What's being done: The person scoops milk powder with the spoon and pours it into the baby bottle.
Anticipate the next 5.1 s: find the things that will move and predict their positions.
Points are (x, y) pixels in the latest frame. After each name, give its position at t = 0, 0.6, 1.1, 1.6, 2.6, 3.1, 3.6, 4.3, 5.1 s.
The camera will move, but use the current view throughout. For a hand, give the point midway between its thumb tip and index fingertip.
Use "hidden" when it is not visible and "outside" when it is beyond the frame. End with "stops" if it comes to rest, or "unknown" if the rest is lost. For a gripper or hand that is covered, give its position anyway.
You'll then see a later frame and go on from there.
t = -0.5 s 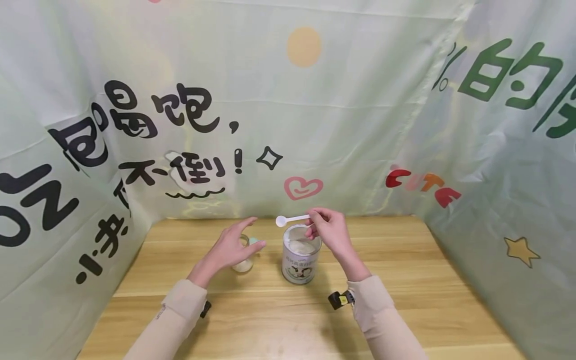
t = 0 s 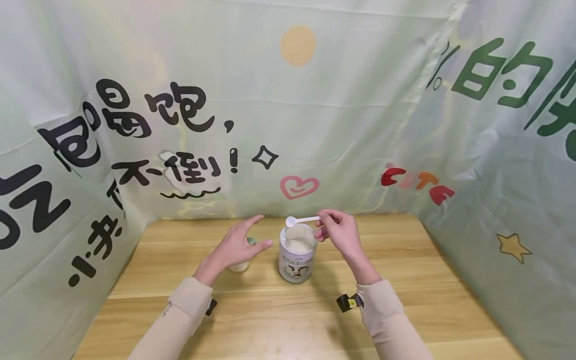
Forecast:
white plastic measuring spoon: (301, 220) (312, 225) (309, 235) (309, 241) (301, 245) (299, 244) (299, 239) stops
left hand: (272, 229) (288, 232) (293, 236) unknown
right hand: (323, 214) (332, 218) (324, 226) (320, 230) (308, 241) (306, 239) (311, 234) (315, 229) (321, 228)

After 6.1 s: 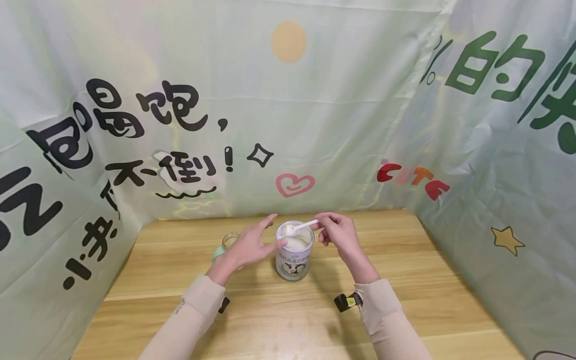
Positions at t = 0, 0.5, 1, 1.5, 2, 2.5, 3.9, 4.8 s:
white plastic measuring spoon: (300, 226) (291, 221) (279, 222) (268, 224) (259, 225) (253, 227) (241, 232) (240, 232)
left hand: (286, 228) (266, 224) (250, 229) (242, 235) (238, 239) stops
right hand: (322, 219) (312, 214) (299, 214) (287, 215) (277, 217) (269, 219) (256, 227) (254, 228)

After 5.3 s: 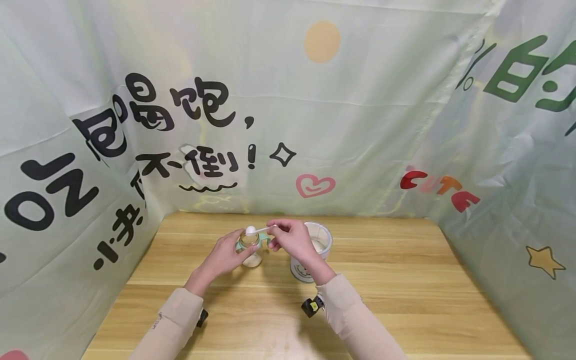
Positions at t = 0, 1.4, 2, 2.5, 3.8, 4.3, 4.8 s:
white plastic measuring spoon: (259, 230) (260, 234) (259, 233) (262, 231) (299, 214) (312, 214) (322, 220)
left hand: (256, 239) (257, 240) (257, 241) (257, 241) (263, 227) (274, 225) (292, 226)
right hand: (272, 229) (274, 232) (274, 230) (277, 224) (318, 209) (332, 210) (343, 216)

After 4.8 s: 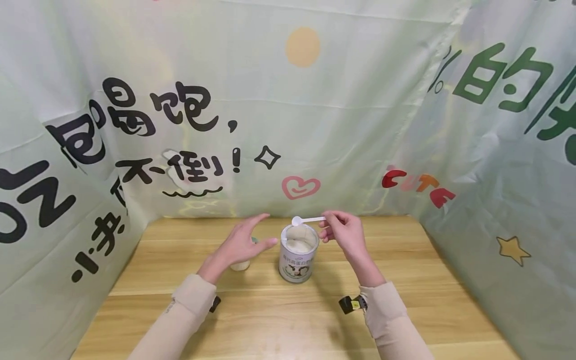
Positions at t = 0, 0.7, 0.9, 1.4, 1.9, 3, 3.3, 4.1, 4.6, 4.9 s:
white plastic measuring spoon: (308, 220) (310, 232) (309, 234) (303, 237) (300, 240) (301, 244) (302, 244) (304, 238) (306, 234) (308, 231)
left hand: (278, 227) (292, 234) (294, 236) (296, 238) unknown
right hand: (328, 215) (328, 225) (324, 228) (313, 231) (309, 237) (310, 238) (311, 239) (319, 229) (323, 225) (326, 222)

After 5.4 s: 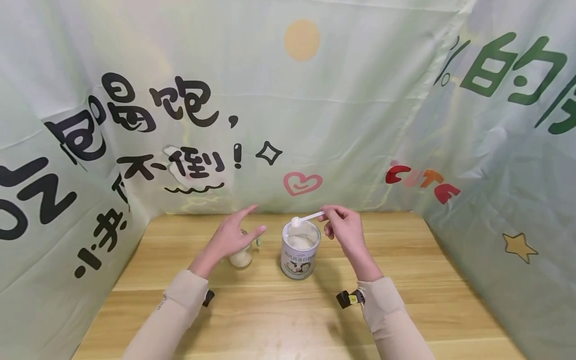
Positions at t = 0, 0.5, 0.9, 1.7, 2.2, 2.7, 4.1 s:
white plastic measuring spoon: (307, 218) (286, 214) (269, 214) (252, 222) (249, 227) stops
left hand: (266, 217) (248, 219) (244, 225) (242, 236) stops
right hand: (326, 210) (305, 206) (287, 206) (269, 214) (265, 218) (265, 220) (260, 227)

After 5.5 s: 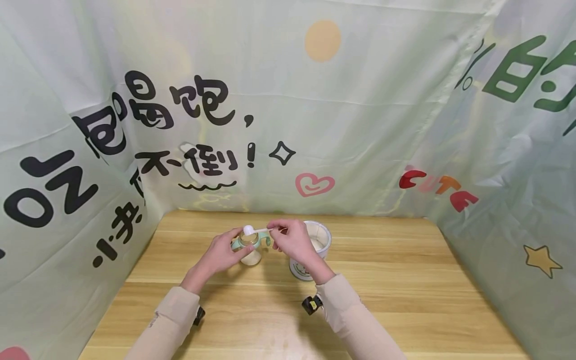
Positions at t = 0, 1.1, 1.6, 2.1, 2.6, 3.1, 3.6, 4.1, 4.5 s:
white plastic measuring spoon: (257, 230) (259, 230) (263, 226) (270, 223) (280, 221) (292, 220) (302, 220) (312, 222) (318, 223)
left hand: (253, 238) (253, 238) (253, 238) (256, 234) (265, 227) (273, 226) (280, 226) (289, 228) (296, 229)
right hand: (274, 231) (275, 227) (280, 222) (288, 219) (300, 218) (312, 217) (324, 218) (335, 220) (341, 222)

